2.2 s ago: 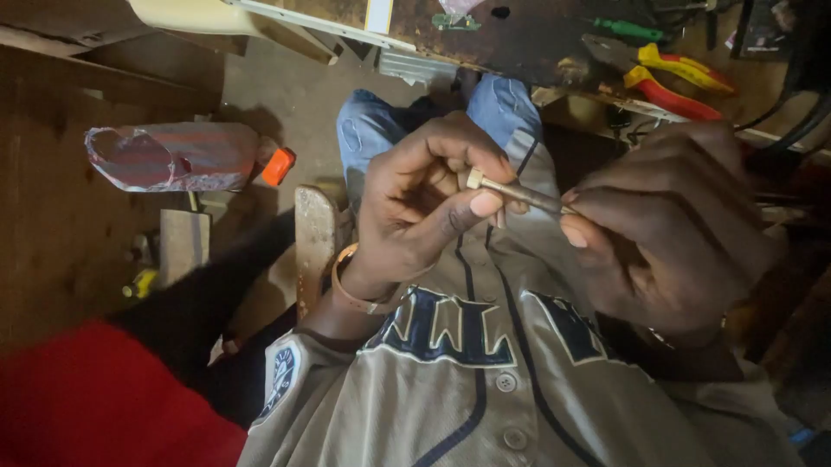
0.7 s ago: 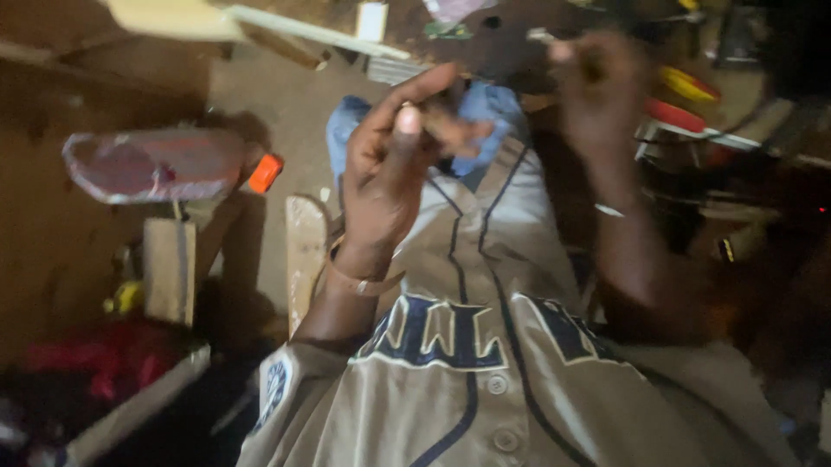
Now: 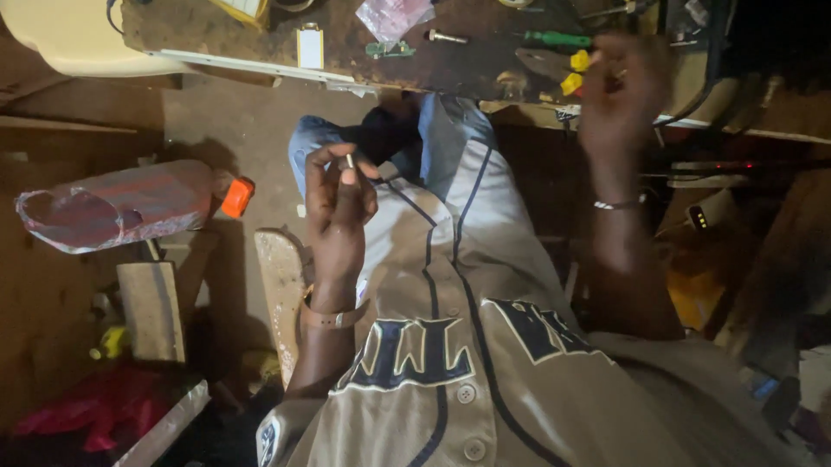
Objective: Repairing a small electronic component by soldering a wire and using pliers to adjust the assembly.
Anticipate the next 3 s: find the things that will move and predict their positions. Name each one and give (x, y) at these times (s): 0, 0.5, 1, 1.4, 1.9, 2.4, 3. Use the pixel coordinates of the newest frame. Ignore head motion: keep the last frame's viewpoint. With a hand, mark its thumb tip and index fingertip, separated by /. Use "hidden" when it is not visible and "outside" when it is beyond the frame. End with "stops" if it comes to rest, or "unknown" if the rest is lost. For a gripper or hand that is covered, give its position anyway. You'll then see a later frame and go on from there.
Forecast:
hollow soldering iron tip: (349, 161) (348, 165) (334, 167) (341, 164) (338, 168) (329, 177) (401, 194)
left hand: (349, 168)/(349, 153) (348, 171)/(351, 157) (336, 171)/(344, 180) (339, 170)/(351, 160) (338, 173)/(336, 161) (330, 182)/(327, 175) (399, 204)/(394, 193)
right hand: (604, 51)/(598, 44) (650, 38)/(645, 25) (698, 43)/(657, 32) (677, 54)/(670, 37) (606, 43)/(596, 37) (557, 60)/(548, 56) (410, 187)/(413, 180)

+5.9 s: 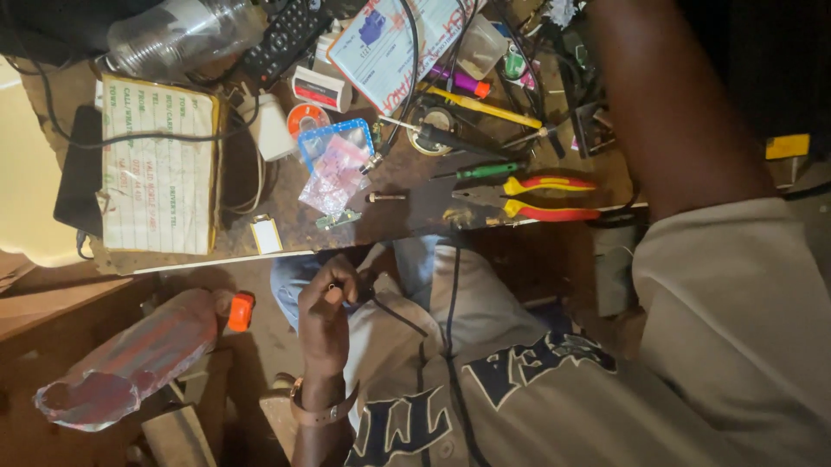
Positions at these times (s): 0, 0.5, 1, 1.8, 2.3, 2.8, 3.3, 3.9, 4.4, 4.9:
hollow soldering iron tip: (332, 285) (333, 286) (337, 312) outside outside outside outside outside outside outside
thin flat-bladed metal screwdriver: hidden hidden hidden (483, 463) outside outside outside outside outside outside
left hand: (339, 286)/(354, 299) (340, 290)/(355, 301) (338, 325)/(364, 310) outside outside outside outside outside outside outside

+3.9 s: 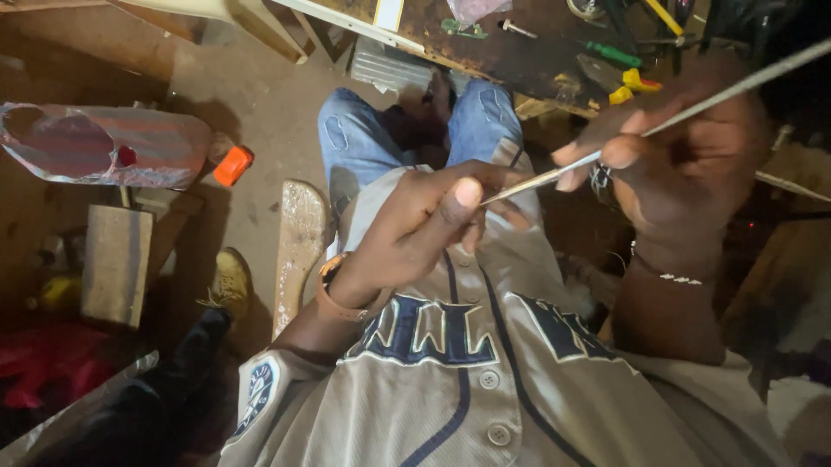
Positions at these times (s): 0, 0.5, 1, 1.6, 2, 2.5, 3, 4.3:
hollow soldering iron tip: (512, 191) (530, 196) (527, 199) (526, 191) (513, 194) (437, 85) (432, 89) (465, 79)
thin flat-bladed metal screwdriver: (682, 115) (691, 133) (688, 141) (694, 144) (632, 166) (474, 172) (465, 192) (496, 173)
left hand: (469, 190)/(532, 184) (501, 207)/(510, 238) (501, 209)/(509, 240) (498, 200)/(509, 232) (482, 199)/(493, 231) (408, 93)/(474, 86) (423, 90)/(485, 145) (466, 103)/(517, 146)
right hand: (608, 149)/(622, 123) (607, 167)/(636, 133) (593, 179)/(617, 152) (605, 171)/(624, 146) (716, 175)/(716, 178) (497, 216)/(472, 227) (488, 233)/(467, 255) (515, 205)/(515, 242)

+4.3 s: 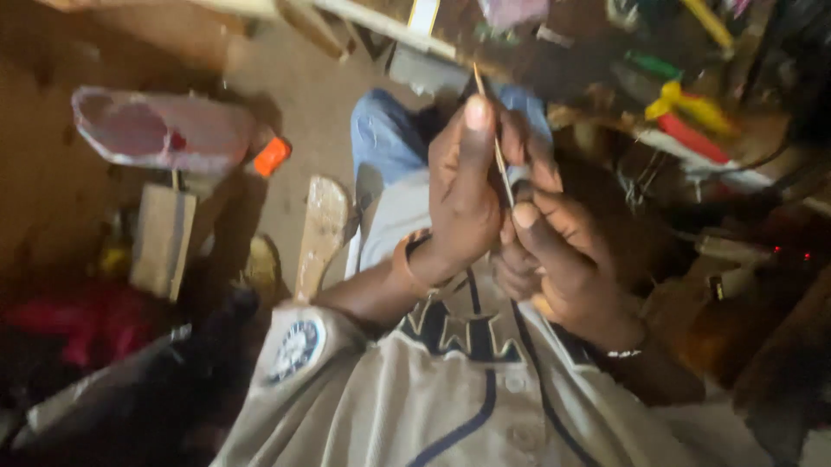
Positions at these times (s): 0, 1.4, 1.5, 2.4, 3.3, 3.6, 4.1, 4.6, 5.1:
hollow soldering iron tip: (479, 86) (535, 104) (535, 133) (536, 126) (522, 126) (513, 128) (484, 150) (445, 124) (411, 137)
thin flat-bladed metal screwdriver: (505, 179) (527, 163) (525, 186) (531, 170) (521, 166) (513, 166) (493, 189) (475, 188) (454, 199)
left hand: (475, 109)/(527, 153) (532, 117)/(549, 149) (535, 132)/(555, 151) (531, 114)/(549, 127) (522, 126)/(527, 151) (509, 133)/(517, 155) (486, 157)/(491, 151) (444, 132)/(468, 145) (423, 147)/(429, 155)
right hand: (524, 212)/(524, 250) (529, 191)/(519, 211) (527, 195)/(517, 213) (532, 184)/(524, 196) (522, 178)/(515, 200) (516, 178)/(511, 198) (501, 208)/(486, 200) (486, 208)/(474, 200) (457, 235)/(458, 207)

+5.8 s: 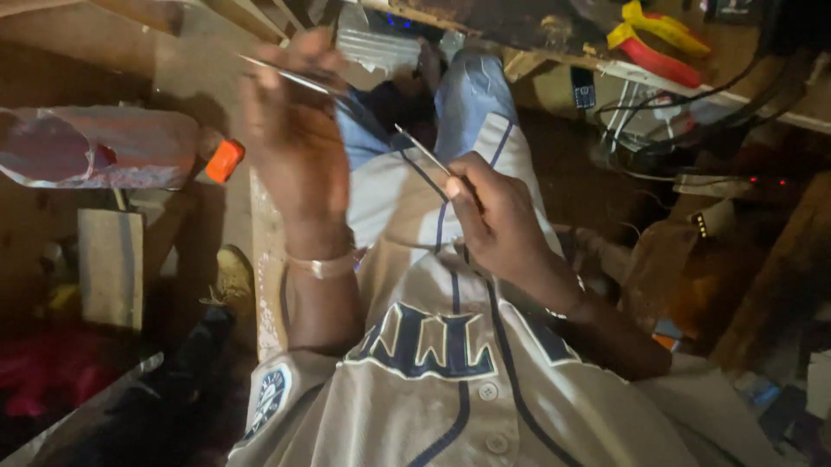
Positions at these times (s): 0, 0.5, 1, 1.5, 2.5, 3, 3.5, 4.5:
hollow soldering iron tip: (288, 75) (384, 102) (385, 105) (386, 107) (368, 132) (387, 129) (401, 139) (374, 140)
thin flat-bladed metal screwdriver: (431, 157) (472, 154) (466, 173) (467, 178) (431, 206) (442, 198) (451, 205) (443, 220)
left hand: (260, 74)/(272, 53) (358, 92)/(382, 100) (355, 92)/(384, 100) (369, 94)/(398, 98) (349, 146)/(408, 170) (358, 154)/(423, 160) (336, 110)/(426, 127) (381, 146)/(428, 192)
right hand: (453, 184)/(449, 185) (490, 190)/(479, 158) (486, 204)/(474, 173) (483, 199)/(472, 169) (461, 235)/(463, 212) (465, 236)/(464, 211) (471, 243)/(472, 219) (457, 250)/(457, 246)

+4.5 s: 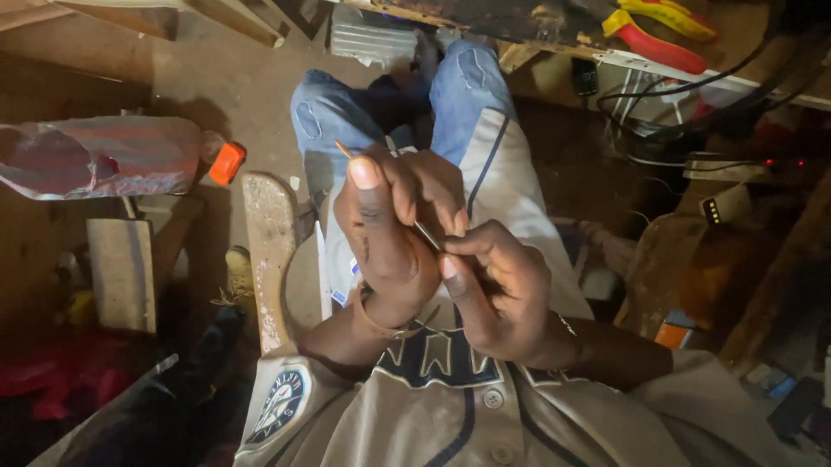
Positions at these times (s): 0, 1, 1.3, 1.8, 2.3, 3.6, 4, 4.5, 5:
hollow soldering iron tip: (353, 160) (482, 69) (480, 73) (489, 87) (471, 144) (441, 173) (427, 208) (483, 243) (494, 237)
thin flat-bladed metal screwdriver: (428, 237) (454, 125) (450, 127) (455, 142) (439, 182) (403, 198) (390, 231) (443, 274) (463, 278)
red and yellow pliers: (639, 22) (631, 16) (640, 13) (539, 137) (515, 170) (482, 198) (464, 228) (496, 245) (501, 235)
left hand: (355, 171)/(410, 213) (446, 144)/(464, 126) (440, 146)/(460, 133) (435, 170)/(466, 156) (423, 198)/(455, 167) (385, 212)/(410, 196) (370, 241)/(397, 225) (422, 289)/(459, 263) (444, 293)/(465, 310)
right hand: (447, 264)/(448, 259) (622, 40)/(649, 11) (651, 39)/(662, 7) (546, 192)/(530, 138) (520, 208)/(506, 197) (470, 227)/(474, 214) (451, 257)/(450, 227) (463, 278)/(481, 270) (468, 282)/(498, 260)

